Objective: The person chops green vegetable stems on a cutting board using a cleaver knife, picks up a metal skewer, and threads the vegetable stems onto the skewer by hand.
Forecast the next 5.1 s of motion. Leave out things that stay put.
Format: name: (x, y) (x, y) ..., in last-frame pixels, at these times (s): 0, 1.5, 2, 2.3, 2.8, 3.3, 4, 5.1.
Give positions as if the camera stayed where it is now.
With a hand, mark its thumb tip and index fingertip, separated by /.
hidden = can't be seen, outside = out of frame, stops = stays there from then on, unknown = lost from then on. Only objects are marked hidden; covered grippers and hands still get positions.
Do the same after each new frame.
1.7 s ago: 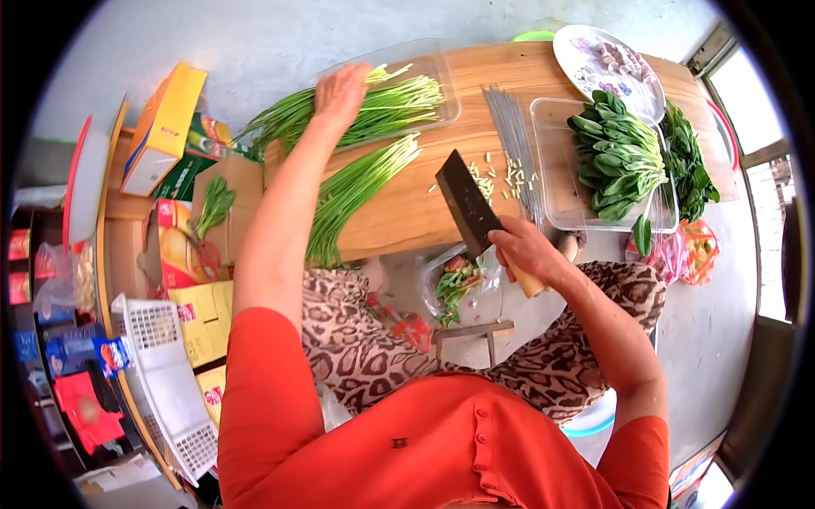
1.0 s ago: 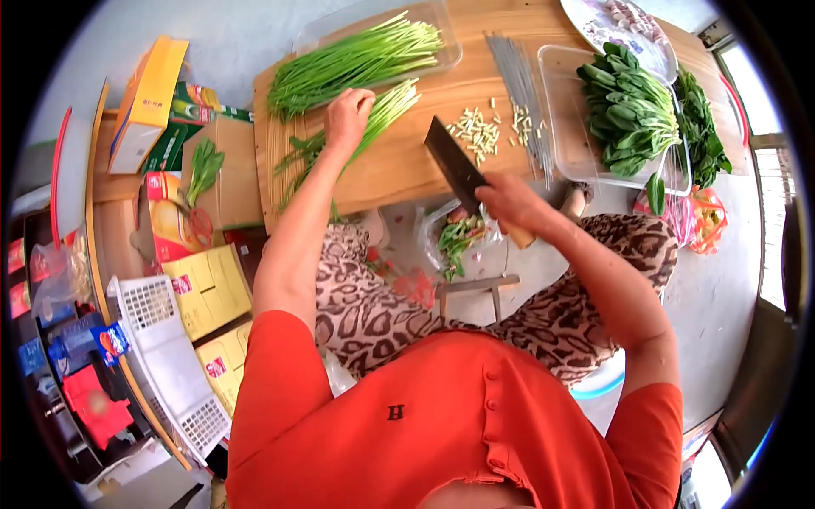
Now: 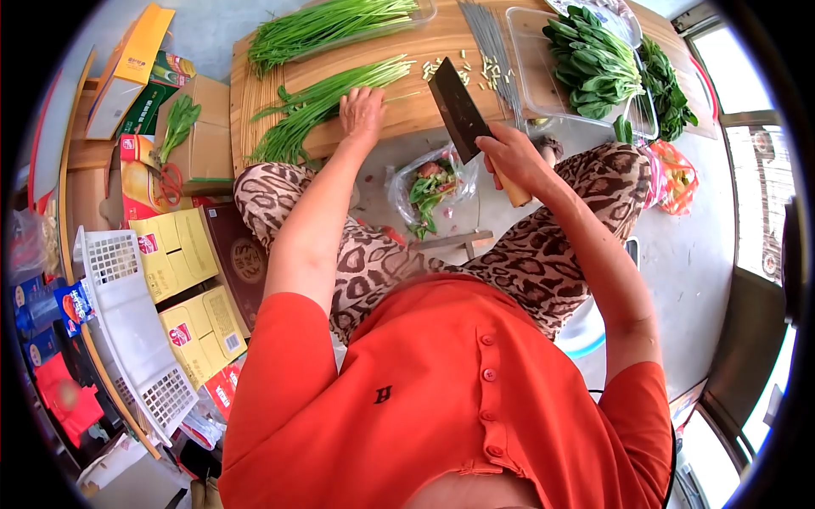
cleaver with wooden handle: (466, 122) (436, 118) (450, 113) (444, 109) (441, 113) (435, 107) (448, 104) (436, 108)
bunch of green chives: (329, 99) (329, 99) (340, 116) (344, 124) (347, 132) (351, 130) (328, 108) (343, 127)
left hand: (383, 107)/(382, 102) (401, 119)/(406, 111) (375, 97)/(374, 87) (392, 103)/(389, 96) (395, 108)/(395, 99) (400, 105)/(398, 100) (374, 84)/(368, 78) (395, 111)/(396, 99)
right hand: (479, 138)/(483, 151) (461, 151)/(469, 150) (470, 142)/(479, 141) (465, 140)/(475, 139) (464, 141)/(472, 139) (455, 136)/(466, 135) (466, 132)/(475, 132) (464, 139)/(470, 139)

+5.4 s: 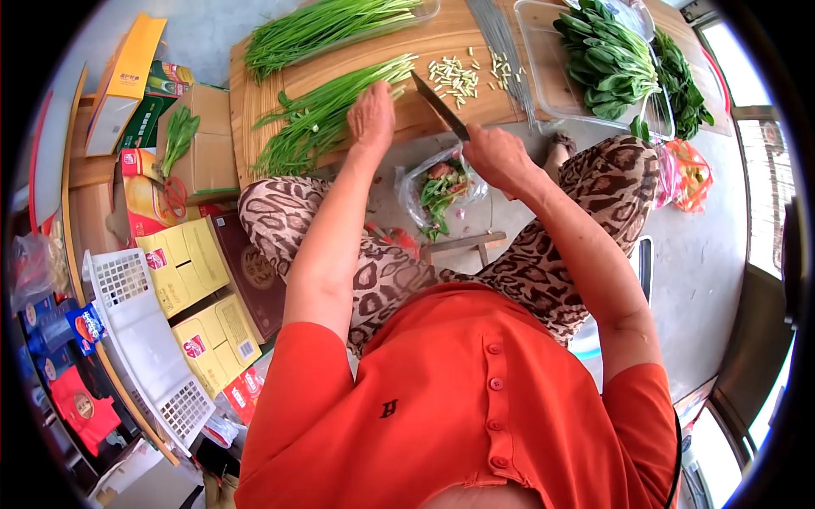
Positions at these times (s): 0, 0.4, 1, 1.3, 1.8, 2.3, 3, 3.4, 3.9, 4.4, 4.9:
bunch of green chives: (341, 125) (328, 111) (335, 125) (342, 131) (351, 143) (353, 142) (340, 128) (338, 122) (350, 140) stops
left hand: (386, 98)/(387, 89) (384, 86)/(377, 79) (387, 102)/(381, 98) (392, 105)/(390, 106) (407, 117)/(405, 106) (406, 119)/(405, 107) (392, 102)/(386, 86) (387, 96)/(384, 85) (403, 115)/(402, 103) stops
right hand: (471, 143)/(479, 143) (483, 141)/(490, 140) (477, 139)/(487, 139) (479, 141)/(489, 140) (479, 152)/(486, 151) (469, 160)/(480, 155) (482, 142)/(489, 143) (479, 142)/(485, 142) (471, 148)/(484, 146) (467, 159)/(481, 154) (467, 168)/(480, 158)

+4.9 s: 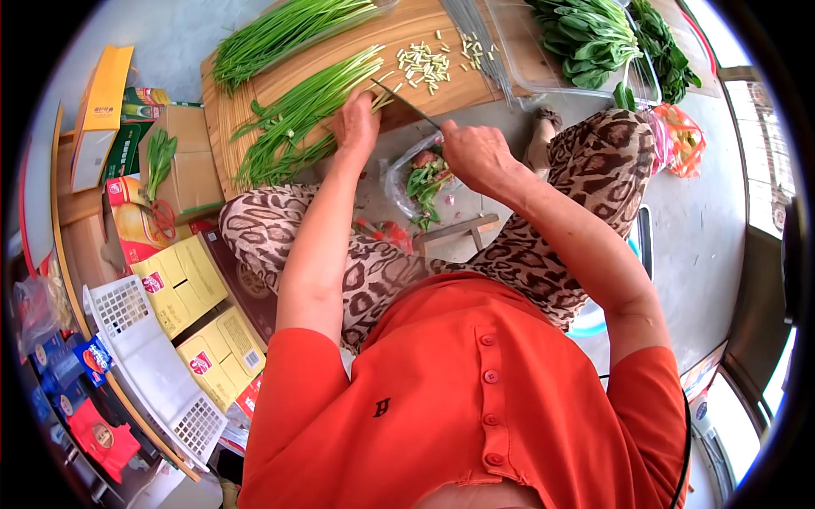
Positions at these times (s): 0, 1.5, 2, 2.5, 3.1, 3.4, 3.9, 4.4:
cleaver with wooden handle: (414, 109) (432, 94) (419, 99) (417, 104) (412, 104) (421, 95) (423, 93) (411, 102)
left hand: (376, 111)/(372, 99) (370, 91)/(362, 83) (379, 93)/(372, 85) (380, 99)/(373, 93) (377, 100)/(374, 95) (359, 91)/(355, 83) (361, 88)/(354, 78) (373, 98)/(369, 85)
right hand: (444, 155)/(457, 143) (454, 126)/(467, 126) (442, 130)/(457, 128) (444, 141)/(455, 134) (441, 145)/(451, 135) (446, 126)/(457, 125) (445, 125)/(460, 124) (441, 135)/(451, 132)

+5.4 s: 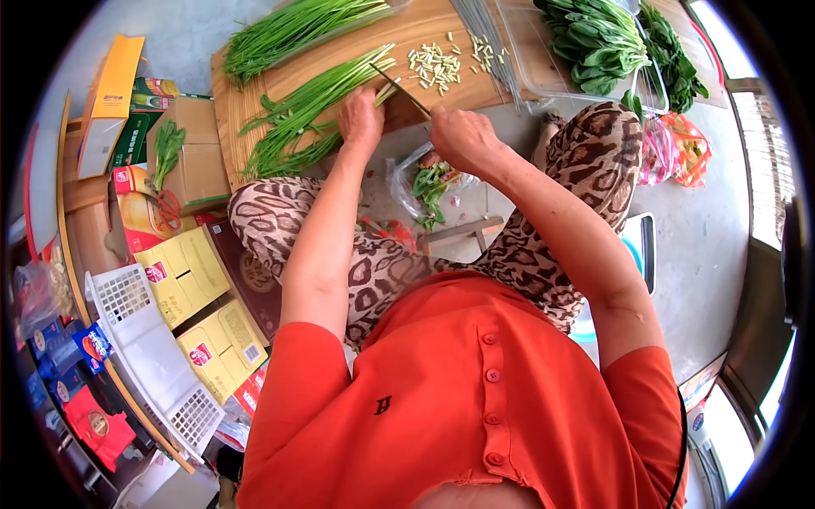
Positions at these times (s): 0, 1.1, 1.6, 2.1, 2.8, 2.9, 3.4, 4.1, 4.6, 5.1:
cleaver with wooden handle: (409, 97) (438, 85) (420, 104) (412, 101) (434, 90) (433, 91) (421, 99) (418, 97) (433, 88) (425, 100)
bunch of green chives: (331, 140) (323, 133) (329, 142) (331, 143) (323, 129) (322, 131) (329, 142) (327, 142) (308, 123) (329, 144)
left hand: (378, 103)/(375, 92) (374, 97)/(373, 82) (379, 109)/(379, 94) (380, 110)/(376, 101) (373, 85)/(365, 75) (374, 85)/(366, 77) (384, 94)/(374, 93) (377, 93)/(371, 88) (350, 81)/(340, 75) (383, 103)/(379, 88)
right hand: (443, 130)/(445, 130) (467, 118)/(472, 118) (452, 136)/(461, 132) (447, 141)/(454, 133) (463, 121)/(469, 122) (461, 123)/(468, 122) (446, 131)/(459, 126) (449, 125)/(452, 125) (458, 119)/(469, 120) (450, 131)/(463, 129)

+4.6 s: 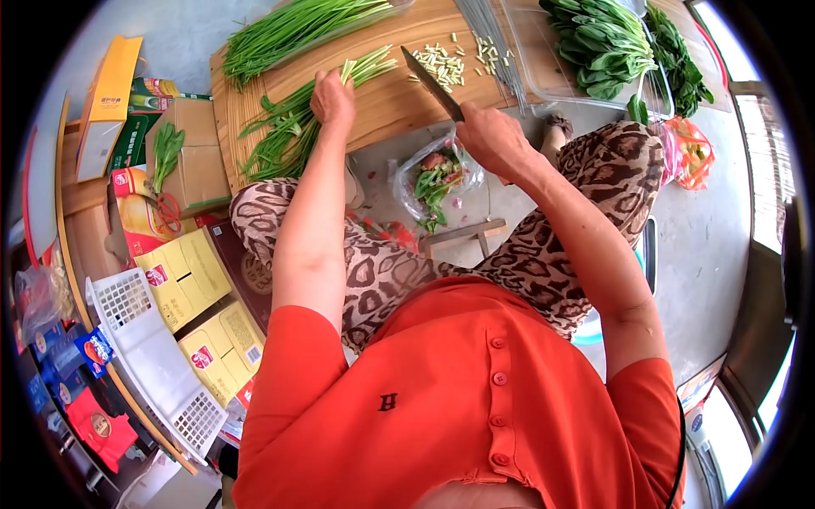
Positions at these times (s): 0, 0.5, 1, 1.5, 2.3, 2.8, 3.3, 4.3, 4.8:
cleaver with wooden handle: (438, 92) (430, 103) (426, 107) (424, 103) stops
bunch of green chives: (309, 125) (331, 147) (331, 148) (329, 148) (323, 126) (329, 140) stops
left hand: (353, 82)/(342, 76) (386, 105)/(382, 90) (388, 105)/(382, 94) (380, 100)/(377, 89) (372, 82)/(364, 70) (384, 96)/(376, 87) (384, 101)/(379, 94) (383, 92)/(376, 82) (383, 95)/(378, 91)
right hand: (463, 123)/(475, 124) (455, 136)/(468, 133) (459, 139)/(465, 137) (457, 138)/(462, 134) unknown

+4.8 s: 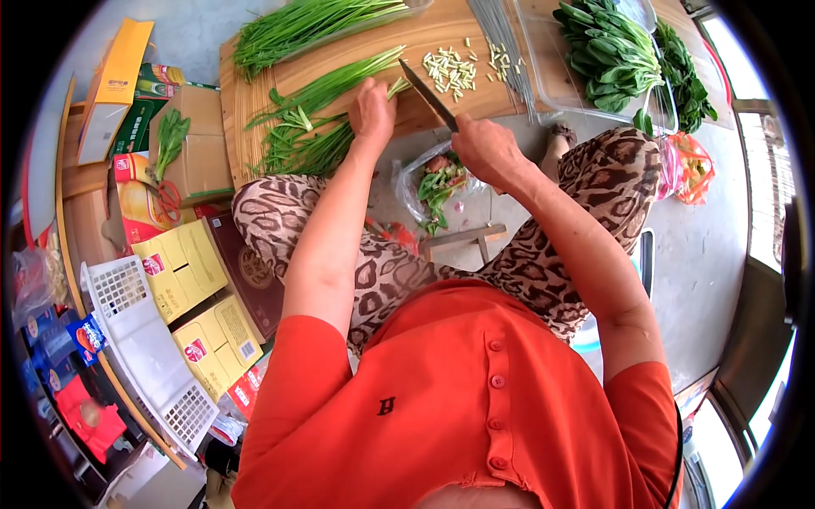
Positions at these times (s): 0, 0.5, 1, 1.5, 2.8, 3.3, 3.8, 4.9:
cleaver with wooden handle: (434, 102) (440, 104) (466, 91) (479, 77) (572, 101) (511, 78) (512, 76) (481, 72)
bunch of green chives: (340, 137) (305, 116) (190, 7) (321, 5) hidden hidden hidden hidden
left hand: (394, 96)/(389, 91) (342, 70)/(341, 69) outside (381, 6)/outside (268, 173)/(256, 154) (258, 181)/(243, 164) (251, 181)/(239, 162) (256, 170)/(245, 151)
right hand: (457, 137)/(468, 135) (463, 134)/(470, 136) (492, 123)/(498, 131) (507, 117)/(514, 126) (576, 122)/(588, 155) (532, 101)/(547, 129) (532, 105)/(546, 129) (504, 99)/(515, 110)

